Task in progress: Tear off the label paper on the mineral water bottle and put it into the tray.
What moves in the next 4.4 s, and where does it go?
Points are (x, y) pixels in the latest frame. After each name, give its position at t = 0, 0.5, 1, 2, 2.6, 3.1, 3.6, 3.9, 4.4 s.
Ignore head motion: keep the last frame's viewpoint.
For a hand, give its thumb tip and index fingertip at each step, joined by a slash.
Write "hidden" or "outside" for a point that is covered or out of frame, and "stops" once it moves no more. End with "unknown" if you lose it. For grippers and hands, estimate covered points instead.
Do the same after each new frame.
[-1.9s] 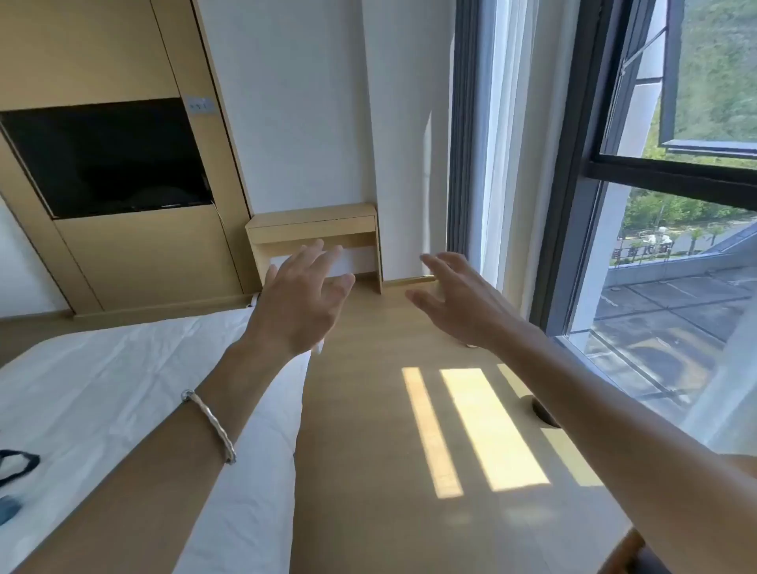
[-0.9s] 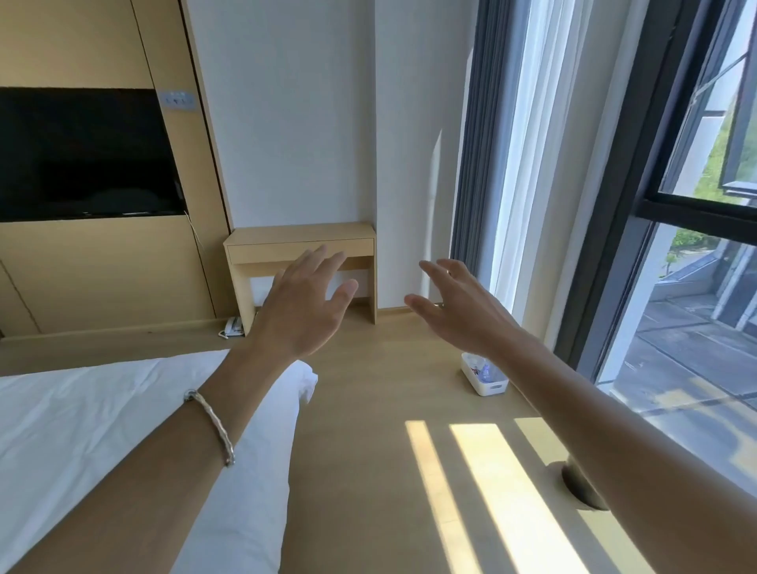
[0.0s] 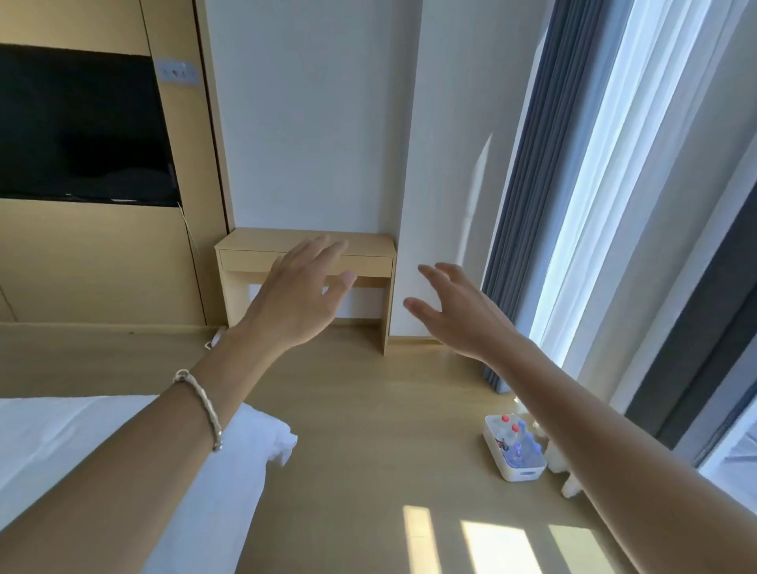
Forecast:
left hand: (348, 269)/(344, 237) (358, 203)/(358, 188) (410, 205)/(409, 195) (495, 200)/(499, 194) (541, 224)/(551, 220) (547, 264)/(555, 264) (543, 338)/(550, 341) (522, 388)/(528, 391) (526, 403)/(530, 405)
right hand: (404, 296)/(418, 259) (387, 233)/(401, 213) (431, 220)/(441, 207) (511, 215)/(525, 210) (555, 240)/(576, 239) (557, 278)/(573, 281) (546, 353)/(557, 361) (528, 400)/(535, 407) (532, 420)/(540, 424)

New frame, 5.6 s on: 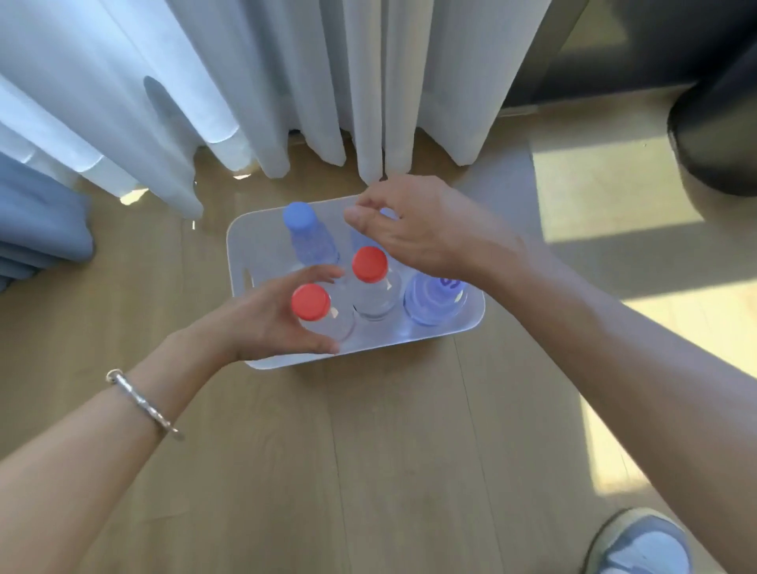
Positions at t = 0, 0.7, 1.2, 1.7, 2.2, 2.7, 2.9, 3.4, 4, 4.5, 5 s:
clear water bottle with red cap: (325, 312) (172, 182) (266, 61) (205, 79) (182, 73) (204, 97) (220, 88) (227, 98) (256, 121) (267, 125) (271, 133)
red and white bottle label: hidden (192, 250) (269, 110) (211, 126) (196, 132) (211, 129) (229, 122) (234, 145) (260, 167) (265, 170) (269, 179)
left hand: (346, 348)/(350, 272) (50, 5)/(140, 61) (263, 31)/(269, 17) (220, 85)/(192, 24) (235, 28)/outside outside/(206, 23) outside (218, 78)/(214, 34) (223, 39)/(155, 8) (210, 61)/(196, 52) (196, 88)/(205, 129)
right hand: (344, 199)/(352, 217) (121, 174)/(103, 165) outside/(206, 10) outside/(178, 48) (208, 23)/outside (217, 31)/(151, 87) (207, 23)/(179, 59) (253, 69)/(195, 52) outside/(250, 76) (260, 25)/(226, 76) (265, 55)/(243, 99)

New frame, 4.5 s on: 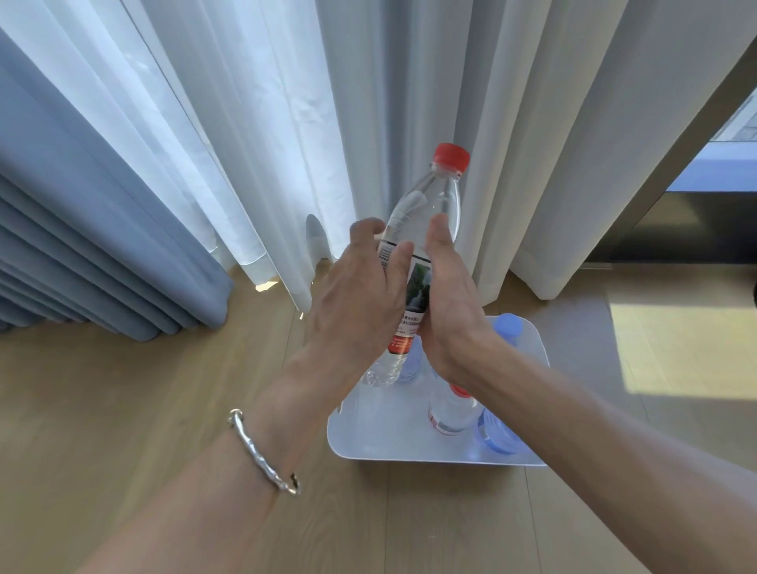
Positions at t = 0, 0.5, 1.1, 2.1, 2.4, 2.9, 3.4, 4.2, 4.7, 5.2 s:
clear water bottle with red cap: (414, 266) (415, 271) (437, 257) (429, 260) (423, 266) (389, 275) (372, 276) (320, 267) (339, 270) (348, 271)
red and white bottle label: (409, 296) (410, 303) (425, 287) (394, 277) (414, 294) (390, 320) (375, 316) (396, 290) (398, 286) (369, 308)
left hand: (403, 233)/(387, 223) (384, 243)/(379, 266) (413, 248)/(397, 281) (313, 237)/(328, 229) (382, 215)/(398, 206) (416, 227)/(392, 240) (350, 208)/(390, 235) (333, 210)/(300, 226) (361, 213)/(350, 235) (355, 219)/(368, 234)
right hand: (433, 216)/(394, 233) (429, 229)/(402, 248) (459, 202)/(409, 236) (471, 207)/(412, 229) (457, 207)/(399, 234) (406, 220)/(369, 232) (386, 248)/(393, 251) (415, 268)/(424, 252) (403, 262)/(453, 222) (377, 256)/(359, 281)

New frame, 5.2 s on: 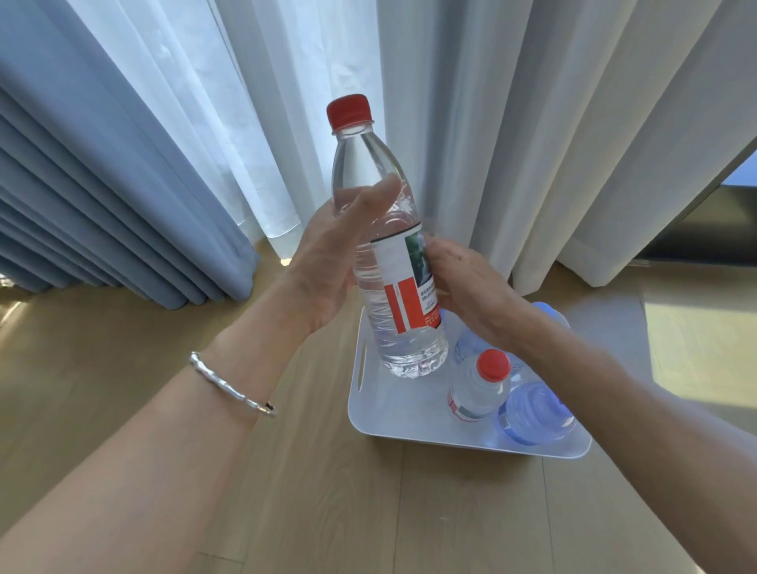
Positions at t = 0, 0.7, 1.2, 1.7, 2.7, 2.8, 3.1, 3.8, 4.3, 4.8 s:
clear water bottle with red cap: (386, 243) (355, 240) (343, 247) (299, 232) (390, 279) (400, 289) (425, 327) (415, 371) (406, 384) (406, 384)
clear water bottle with red cap: (479, 386) (479, 386) (479, 386) (479, 386) (479, 386) (479, 386) (479, 386) (479, 386) (479, 386) (491, 353)
red and white bottle label: (409, 278) (410, 258) (410, 265) (448, 249) (426, 409) stops
red and white bottle label: hidden hidden hidden hidden hidden hidden hidden hidden (468, 405) (478, 385)
left hand: (398, 188)/(407, 207) (387, 166)/(350, 196) (377, 172)/(342, 212) (317, 153)/(284, 197) (432, 293)/(400, 250) (445, 301)/(415, 259) (455, 352)/(439, 299) (423, 395)/(425, 350) (447, 367)/(434, 316) (475, 353)/(471, 296)
right hand: (413, 232)/(391, 257) (400, 257)/(402, 254) (402, 283)/(399, 275) (466, 238)/(463, 251) (427, 291)/(440, 307) (436, 289)/(447, 306) (454, 291)/(459, 307) (437, 298)/(437, 309) (450, 362)/(475, 348) (486, 332)/(466, 324)

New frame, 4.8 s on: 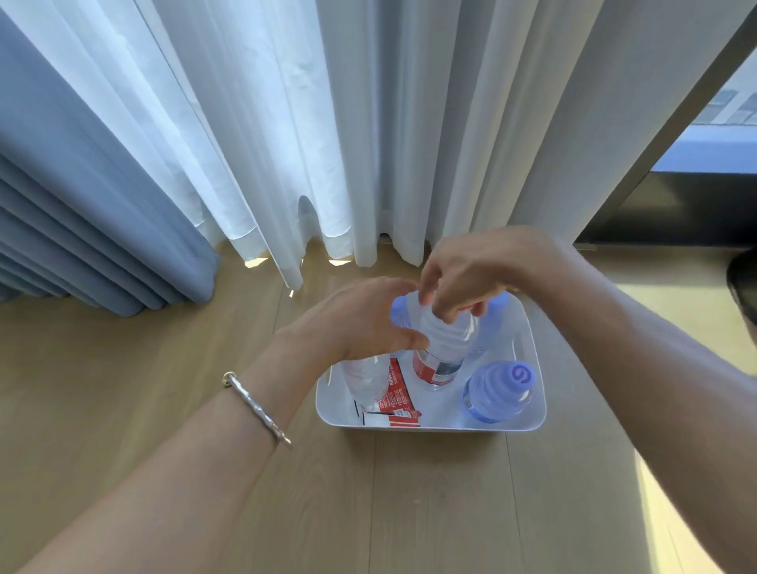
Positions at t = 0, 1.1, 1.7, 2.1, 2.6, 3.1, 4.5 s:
clear water bottle with red cap: (445, 334) (365, 228) (391, 203) (374, 202) (376, 212) (383, 225) (374, 219)
red and white bottle label: (435, 366) (369, 249) (390, 231) (377, 235) (380, 235) (384, 250) (374, 261)
left hand: (432, 336)/(427, 283) (327, 151)/(370, 175) (407, 204)/(400, 193) (408, 215)/(389, 193) (381, 198)/(357, 185) (401, 192)/(372, 187) (415, 208)/(365, 166)
right hand: (441, 315)/(423, 309) (399, 187)/(329, 227) (412, 168)/(373, 190) (401, 184)/(366, 192) (409, 176)/(373, 210) (414, 189)/(366, 211) (381, 179)/(383, 170)

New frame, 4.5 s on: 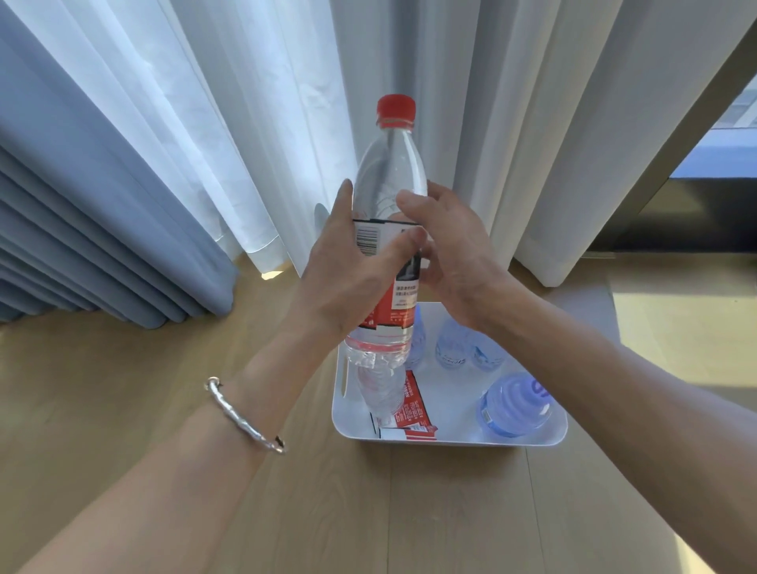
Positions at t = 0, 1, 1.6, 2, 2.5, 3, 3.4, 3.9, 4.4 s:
clear water bottle with red cap: (388, 234) (416, 198) (421, 205) (436, 200) (430, 212) (423, 217) (429, 210) (393, 205) (358, 201)
red and white bottle label: (388, 276) (406, 246) (403, 244) (414, 240) (392, 239) (384, 243) (422, 249) (398, 254) (423, 247)
left hand: (428, 224)/(378, 183) (388, 189)/(377, 216) (355, 174)/(373, 226) (404, 213)/(395, 216) (321, 197)/(328, 205) (246, 175)/(249, 148) (428, 180)/(391, 169) (420, 225)/(392, 203) (393, 222)/(365, 201)
right hand: (395, 196)/(396, 187) (413, 161)/(421, 169) (437, 151)/(433, 169) (449, 150)/(443, 170) (459, 151)/(429, 175) (447, 158)/(420, 181) (460, 153)/(433, 176) (423, 132)/(396, 166) (440, 208)/(438, 215)

